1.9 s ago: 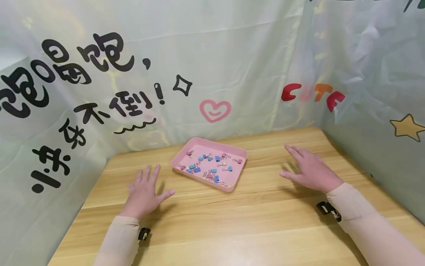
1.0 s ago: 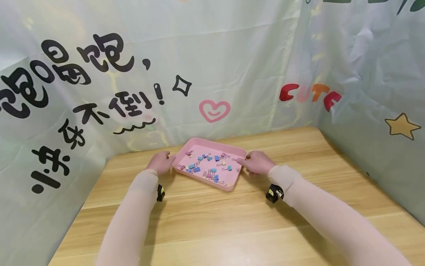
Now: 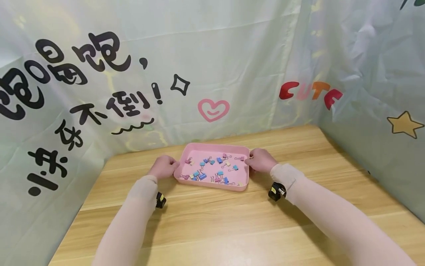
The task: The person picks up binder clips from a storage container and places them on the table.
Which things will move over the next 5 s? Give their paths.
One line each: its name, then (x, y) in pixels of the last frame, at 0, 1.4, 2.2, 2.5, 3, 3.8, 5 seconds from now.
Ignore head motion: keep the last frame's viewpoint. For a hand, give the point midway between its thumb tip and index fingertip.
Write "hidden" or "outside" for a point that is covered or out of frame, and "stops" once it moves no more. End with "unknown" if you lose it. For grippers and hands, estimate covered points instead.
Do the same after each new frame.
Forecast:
pink plastic tray: (213, 166) (229, 189) (229, 194) stops
blue binder clip: (206, 160) (206, 160) (206, 160) (206, 160) (206, 160) (213, 187) (223, 165)
left hand: (180, 168) (190, 198) (188, 198) (188, 191) stops
right hand: (250, 162) (268, 176) (269, 180) (259, 161) (222, 164) (217, 191) (226, 167)

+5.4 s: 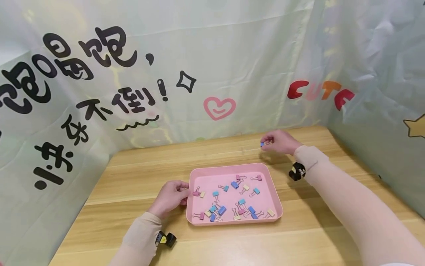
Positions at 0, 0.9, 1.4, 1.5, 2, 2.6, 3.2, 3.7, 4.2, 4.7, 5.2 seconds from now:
blue binder clip: (262, 144) (309, 147) (308, 146) (308, 146) stops
teal binder clip: (226, 188) (226, 188) (226, 188) (226, 188) (226, 188) (226, 188) (226, 188) (222, 191) (221, 188) (235, 163) (264, 151)
right hand: (265, 146) (311, 148) (309, 147) (308, 146) (275, 136) (233, 159) (227, 191) (225, 194) (225, 190) (238, 166) (267, 154)

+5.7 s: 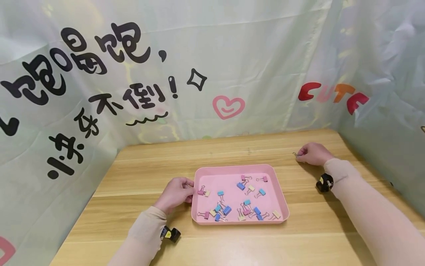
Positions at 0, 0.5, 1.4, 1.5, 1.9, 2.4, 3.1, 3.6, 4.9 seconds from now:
teal binder clip: (298, 155) (307, 155) stops
yellow binder clip: (207, 194) (207, 194) (207, 194) (207, 194) (207, 194) (207, 194) (207, 194) (206, 194) (240, 165)
right hand: (302, 159) (311, 159) (292, 145) (286, 143) (254, 146) (221, 168) (212, 199) (211, 197) (244, 167)

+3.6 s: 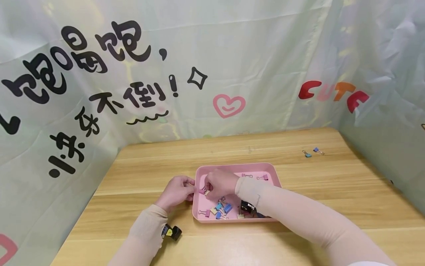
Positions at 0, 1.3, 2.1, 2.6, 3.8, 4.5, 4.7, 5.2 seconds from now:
yellow binder clip: (207, 192) (240, 164) (294, 153) (325, 163) hidden (328, 164) stops
right hand: (212, 195) (244, 166) (297, 156) (328, 164) (298, 145) (232, 157) (221, 167) (213, 186)

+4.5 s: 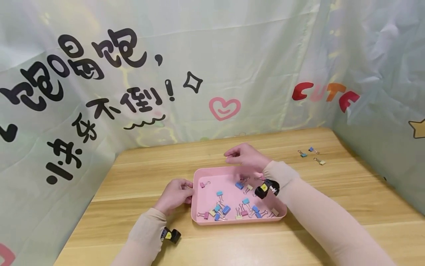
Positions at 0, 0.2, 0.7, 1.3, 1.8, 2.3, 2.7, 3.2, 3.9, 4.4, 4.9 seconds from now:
pink binder clip: (203, 185) (203, 185) (203, 185) (201, 185) (203, 183) (210, 178) (222, 168) (252, 153) (293, 159) (301, 160) (301, 160)
right hand: (228, 159) (218, 168) (211, 187) (204, 194) (205, 192) (212, 185) (225, 171) (256, 154) (297, 160) (304, 162) (305, 160)

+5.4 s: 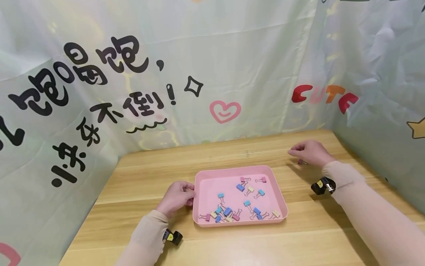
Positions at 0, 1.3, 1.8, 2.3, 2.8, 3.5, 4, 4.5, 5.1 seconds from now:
pink binder clip: (207, 218) (207, 218) (207, 218) (207, 218) (207, 218) (207, 207) (224, 180) (266, 155) (313, 159)
right hand: (293, 153) (236, 163) (213, 185) (209, 213) (210, 221) (210, 211) (227, 183) (268, 158) (315, 159)

